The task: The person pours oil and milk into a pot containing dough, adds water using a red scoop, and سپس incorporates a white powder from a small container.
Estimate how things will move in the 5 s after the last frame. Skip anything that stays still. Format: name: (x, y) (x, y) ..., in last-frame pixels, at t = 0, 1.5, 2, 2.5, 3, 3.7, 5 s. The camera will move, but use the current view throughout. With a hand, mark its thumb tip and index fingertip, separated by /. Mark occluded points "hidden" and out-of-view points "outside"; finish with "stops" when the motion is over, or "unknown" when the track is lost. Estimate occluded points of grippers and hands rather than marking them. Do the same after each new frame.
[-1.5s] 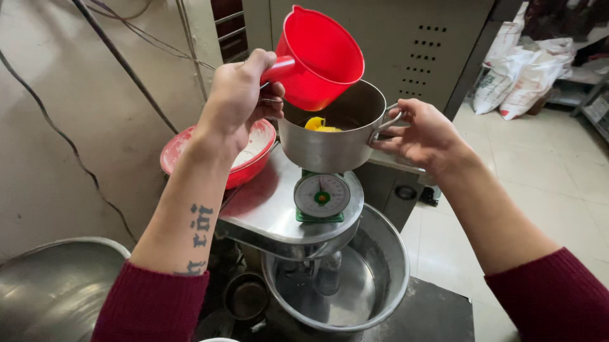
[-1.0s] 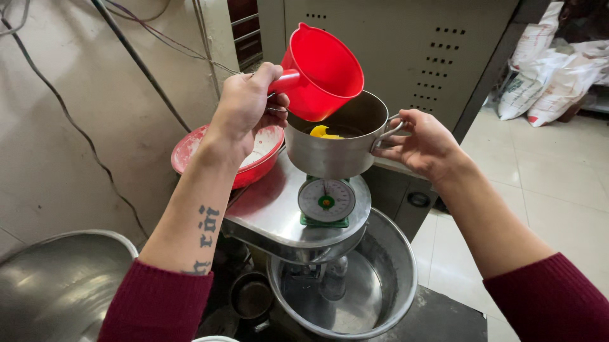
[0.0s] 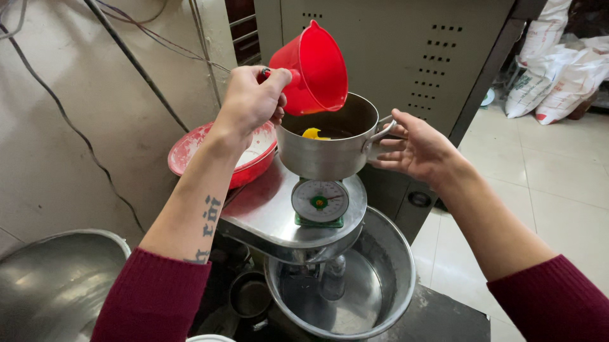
left hand: (287, 79)/(289, 95) (292, 64)/(287, 84) (293, 63)/(290, 80) (298, 63)/(290, 79) (297, 64)/(294, 76) (298, 65)/(294, 78) (261, 62)/(272, 84)
right hand: (392, 108)/(379, 127) (393, 115)/(387, 126) (392, 115)/(387, 126) (393, 116)/(388, 127) (394, 116)/(387, 127) (394, 117)/(387, 128) (396, 120)/(395, 129)

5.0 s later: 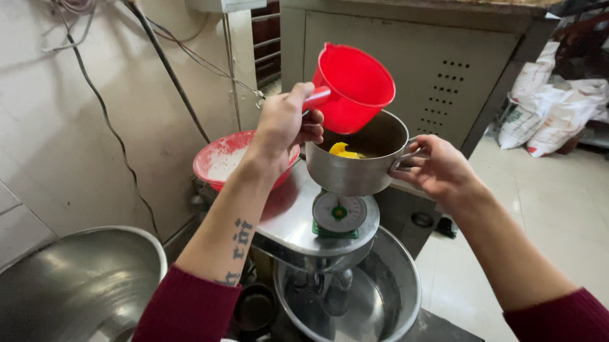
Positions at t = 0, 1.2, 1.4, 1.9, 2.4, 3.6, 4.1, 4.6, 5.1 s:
red plastic scoop: (351, 87) hidden hidden hidden hidden outside hidden hidden hidden
two-handled aluminium pot: (356, 154) hidden hidden outside outside outside outside outside outside
green kitchen scale: (339, 213) (339, 213) (339, 213) (339, 213) (339, 213) (339, 213) (339, 213) (339, 213) (350, 185)
right hand: (415, 142)/(414, 149) outside outside outside outside outside outside outside outside

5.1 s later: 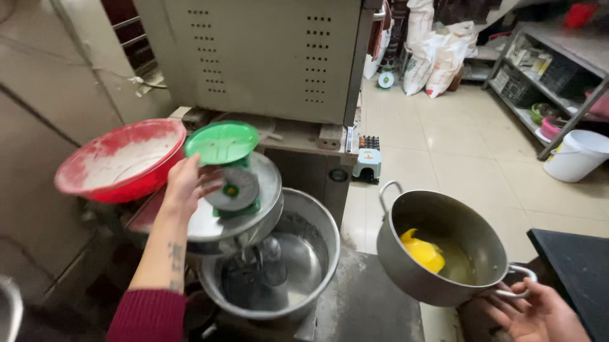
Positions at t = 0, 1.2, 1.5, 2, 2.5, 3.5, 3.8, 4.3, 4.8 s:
two-handled aluminium pot: (442, 247) (568, 110) (604, 107) outside outside outside outside outside outside
green kitchen scale: (228, 173) (454, 87) (494, 54) (530, 33) (574, 22) outside outside outside outside
left hand: (199, 157)/(205, 157) (434, 78)/(435, 72) (480, 49)/(485, 47) (517, 30)/(521, 29) (564, 21)/(569, 21) outside outside outside outside
right hand: (521, 289)/(523, 295) outside outside outside outside outside outside outside outside

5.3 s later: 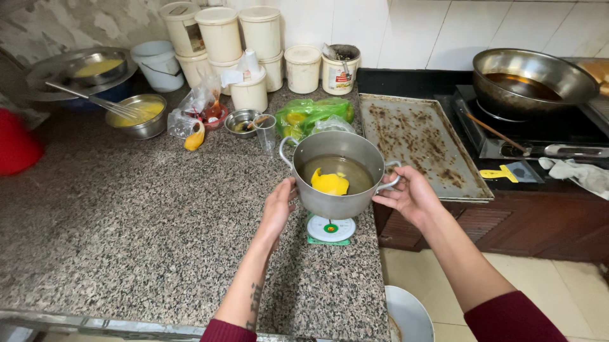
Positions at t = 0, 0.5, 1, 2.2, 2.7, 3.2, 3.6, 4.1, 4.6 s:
two-handled aluminium pot: (337, 176) (336, 176) (357, 166) stops
left hand: (288, 181)/(295, 179) (288, 183)/(295, 181) (284, 195)/(293, 193) unknown

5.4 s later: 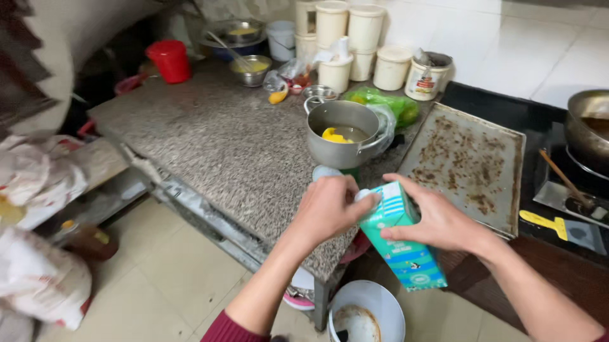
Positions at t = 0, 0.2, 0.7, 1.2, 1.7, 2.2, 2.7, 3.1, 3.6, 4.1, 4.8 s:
turquoise milk carton: (403, 237) (397, 204) (408, 164) (420, 158) (422, 157) (415, 152) (416, 152) (410, 149) (411, 150) (414, 151) (417, 147)
small white carton cap: (363, 196) (351, 154) (293, 117) (289, 128) (285, 128) (284, 127) (281, 129) (278, 129) (277, 129) (278, 126) (272, 128)
left hand: (372, 200)/(356, 203) (365, 149)/(342, 171) (303, 115)/(292, 129) (296, 127)/(287, 140) (292, 129)/(282, 141) (290, 128)/(282, 140) (288, 129)/(279, 141) (286, 130)/(277, 141) (284, 130)/(276, 141) (286, 129)/(282, 135) (283, 130)/(277, 135)
right hand: (379, 242)/(381, 182) (368, 200)/(382, 152) (373, 136)/(410, 109) (376, 134)/(409, 127) (371, 131)/(410, 118) (365, 125)/(402, 103) (367, 127)/(399, 110) (363, 124)/(391, 115) (362, 124)/(389, 116) (359, 121)/(399, 101) (365, 121)/(394, 119)

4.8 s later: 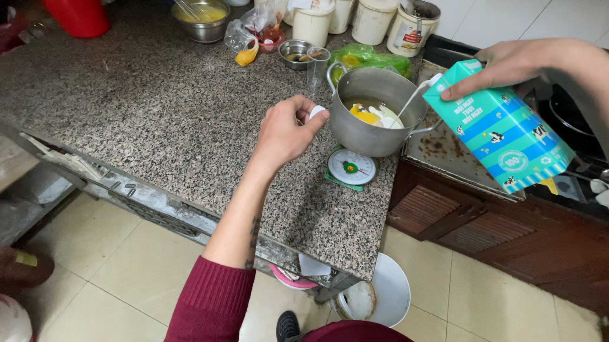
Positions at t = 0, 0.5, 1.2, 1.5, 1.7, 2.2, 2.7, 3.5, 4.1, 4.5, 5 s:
turquoise milk carton: (499, 128) (500, 127) (497, 129) (494, 129) (493, 128) (484, 126) (464, 122) outside outside hidden hidden
small white carton cap: (317, 112) (317, 114) (316, 117) (313, 117) (313, 117) (313, 119) (336, 113) outside outside hidden hidden
left hand: (326, 114)/(315, 119) (327, 116)/(316, 121) (326, 118)/(314, 123) (324, 118)/(312, 123) (324, 118)/(312, 122) (323, 120)/(313, 125) (342, 121)/(342, 109) outside outside unknown
right hand: (443, 99)/(465, 93) (442, 100)/(470, 96) (441, 99)/(467, 94) (438, 98)/(464, 95) (437, 99)/(463, 91) (434, 92)/(460, 92) (459, 89)/(489, 59) outside outside unknown

